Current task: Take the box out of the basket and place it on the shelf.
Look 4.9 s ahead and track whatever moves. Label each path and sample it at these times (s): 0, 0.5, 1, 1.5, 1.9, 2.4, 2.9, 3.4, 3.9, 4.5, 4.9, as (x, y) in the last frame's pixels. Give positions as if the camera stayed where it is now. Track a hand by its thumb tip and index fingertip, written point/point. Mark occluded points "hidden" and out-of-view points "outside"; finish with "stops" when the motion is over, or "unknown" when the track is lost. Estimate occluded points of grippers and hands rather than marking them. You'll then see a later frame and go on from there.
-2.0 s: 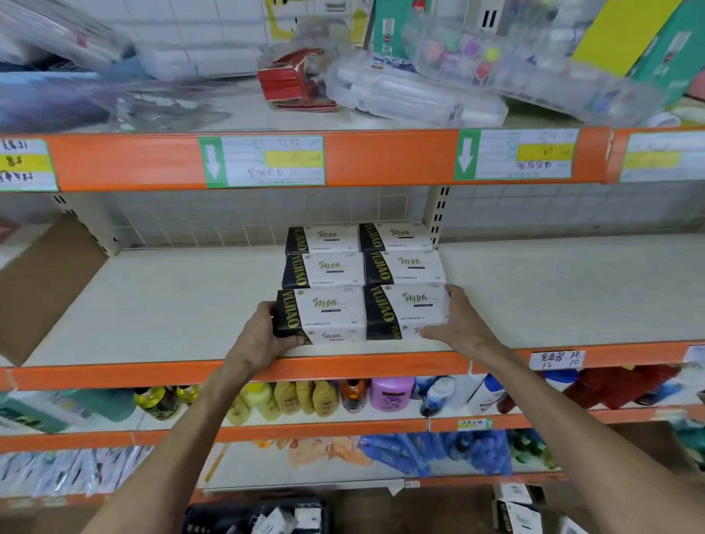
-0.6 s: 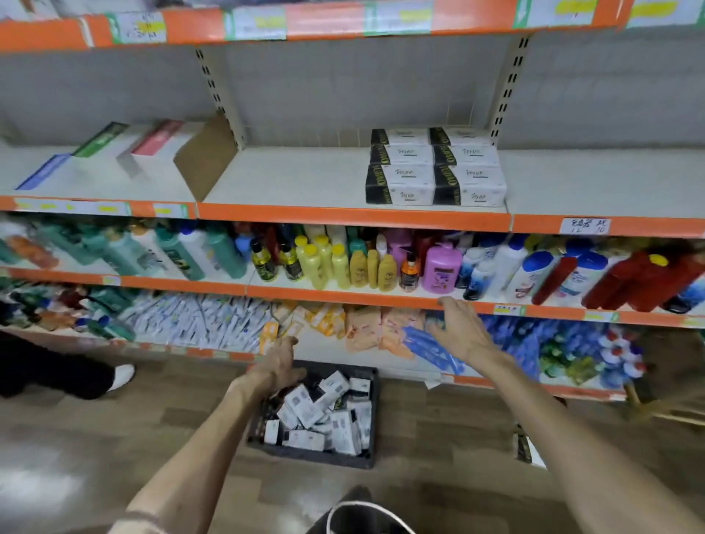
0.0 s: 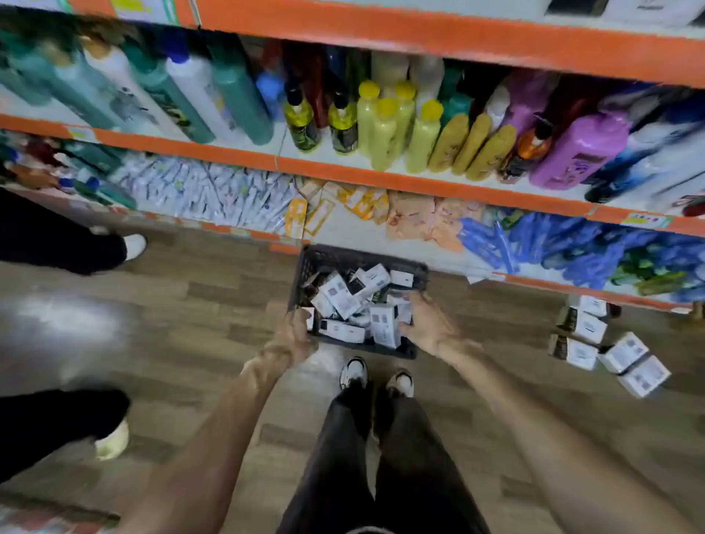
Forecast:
white and black tissue pack: (342, 330) (342, 330) (351, 331) (356, 316) (391, 273) (676, 143) outside outside outside outside outside
white and black tissue pack: (383, 325) (383, 325) (381, 321) (382, 314) (443, 256) outside outside outside outside outside outside
right hand: (396, 319)/(407, 295) (386, 327)/(395, 312) (377, 314)/(393, 302) (381, 317)/(395, 306) (444, 259)/(470, 238) outside outside outside outside outside outside

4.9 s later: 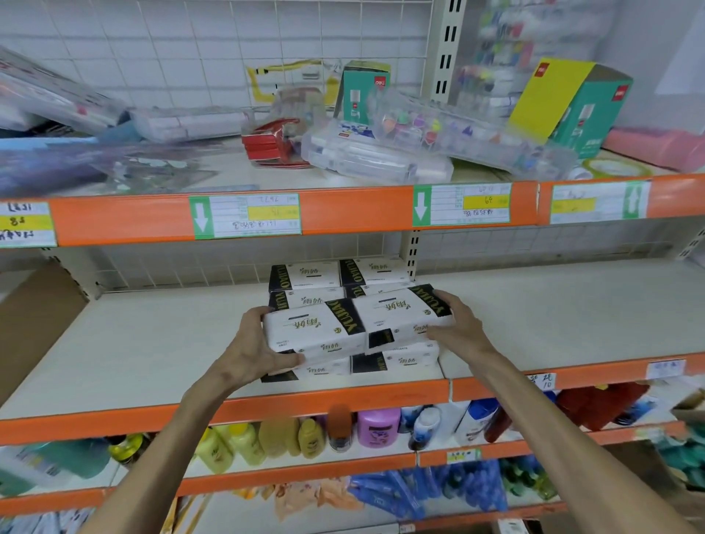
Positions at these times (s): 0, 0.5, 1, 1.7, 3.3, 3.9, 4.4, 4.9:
white and black tissue pack: (314, 329) (329, 325) (326, 323) (306, 305) (305, 263) stops
white and black tissue pack: (402, 315) (390, 311) (390, 307) (393, 301) (379, 260) stops
left hand: (299, 361)/(273, 311) (334, 364)/(294, 327) (328, 319)/(292, 296) (296, 326)/(273, 309) (257, 337)/(255, 326) outside outside outside
right hand: (422, 330)/(433, 294) (416, 302)/(428, 278) (411, 335)/(412, 294) (418, 313)/(431, 296) (417, 334)/(430, 309) outside outside outside

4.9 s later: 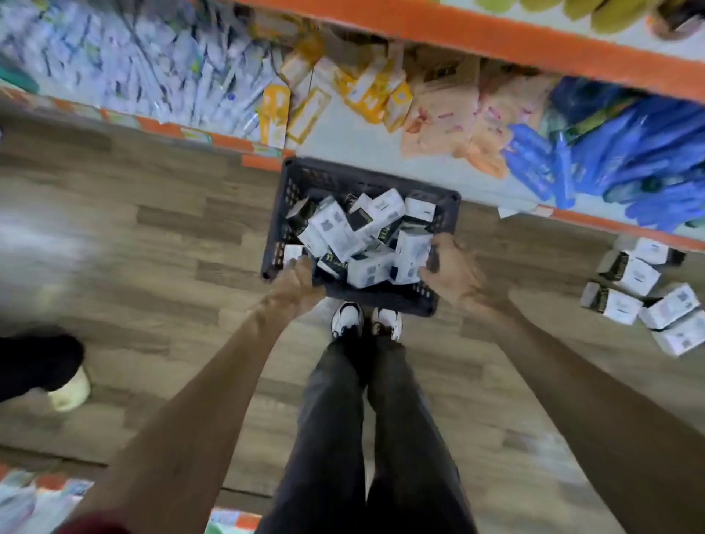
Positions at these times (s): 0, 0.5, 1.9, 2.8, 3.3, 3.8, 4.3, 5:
left hand: (325, 290)/(302, 268) (360, 241)/(324, 230) unknown
right hand: (417, 269)/(433, 244) (396, 227)/(392, 192) unknown

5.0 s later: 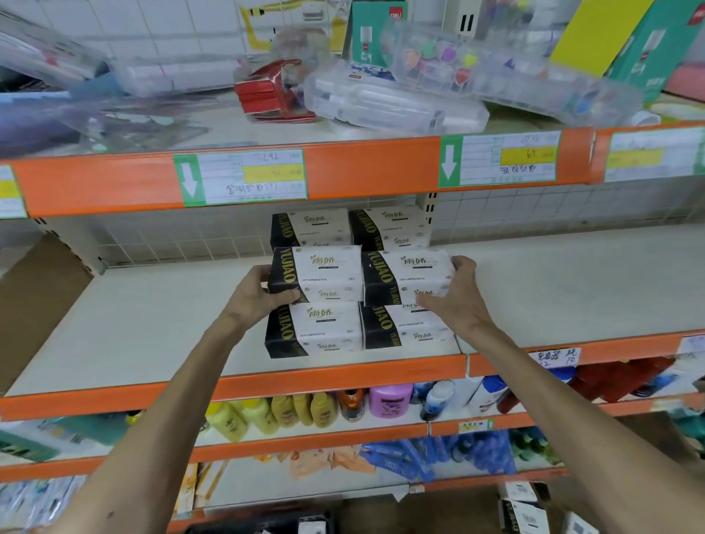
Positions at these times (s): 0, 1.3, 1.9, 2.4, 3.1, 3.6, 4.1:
white and black tissue pack: (316, 274) (316, 260) stops
white and black tissue pack: (408, 276) (401, 256) stops
left hand: (299, 292)/(281, 271) (270, 316)/(248, 292) outside/(236, 506) outside outside outside outside
right hand: (414, 298)/(446, 262) (434, 325)/(453, 293) outside/(364, 507) outside outside outside outside

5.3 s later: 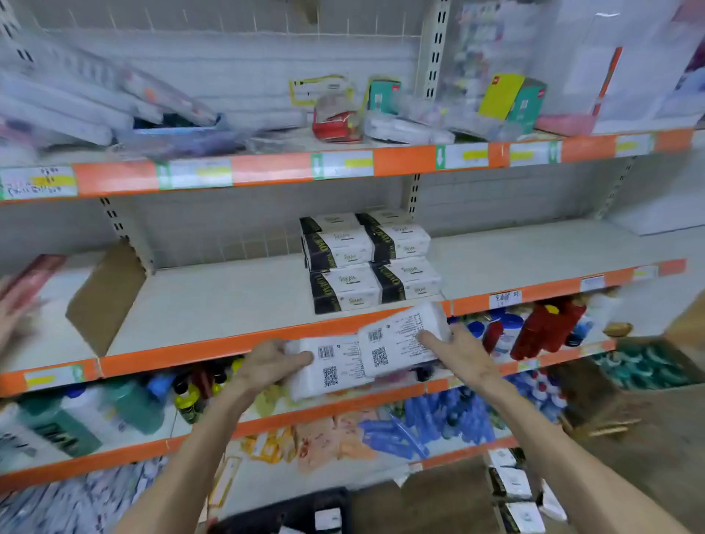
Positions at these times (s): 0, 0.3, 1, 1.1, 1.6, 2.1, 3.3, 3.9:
white and black tissue pack: (328, 366) (383, 305) (354, 258) (343, 252) (362, 254) (359, 259) (346, 264) (345, 265)
white and black tissue pack: (403, 338) (477, 288) (464, 244) (462, 233) (421, 255) (417, 261) (407, 263) (407, 262)
left hand: (314, 361)/(304, 367) (347, 298)/(345, 313) (334, 236)/(329, 252) (335, 224)/(322, 239) (397, 253)/(380, 239) (347, 281)/(340, 261) (337, 279)/(311, 267) (338, 281)/(314, 273)
right hand: (417, 333)/(438, 344) (508, 279)/(508, 293) (474, 221)/(486, 235) (454, 218)/(481, 217) (406, 293)/(408, 260) (422, 270)/(420, 250) (419, 270)/(430, 252) (417, 270)/(425, 256)

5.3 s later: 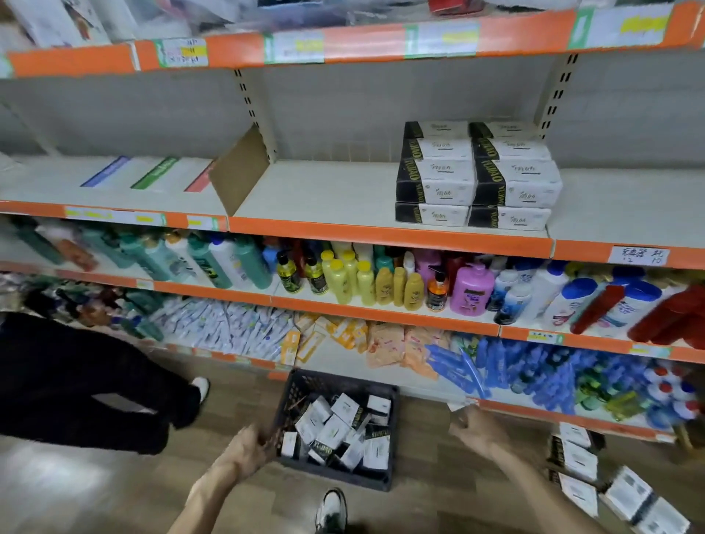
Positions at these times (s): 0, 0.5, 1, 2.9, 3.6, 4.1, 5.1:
white and black tissue pack: (329, 437) (329, 437) (329, 437) (372, 318) (418, 241) (536, 274) (606, 217)
white and black tissue pack: (348, 410) (348, 410) (348, 410) (437, 329) (539, 254) (666, 246) outside
right hand: (449, 425)/(458, 424) (368, 423)/(379, 427) (355, 450)/(365, 443) (436, 363)/(457, 346) (542, 294)/(567, 269) (681, 277)/(680, 286) outside

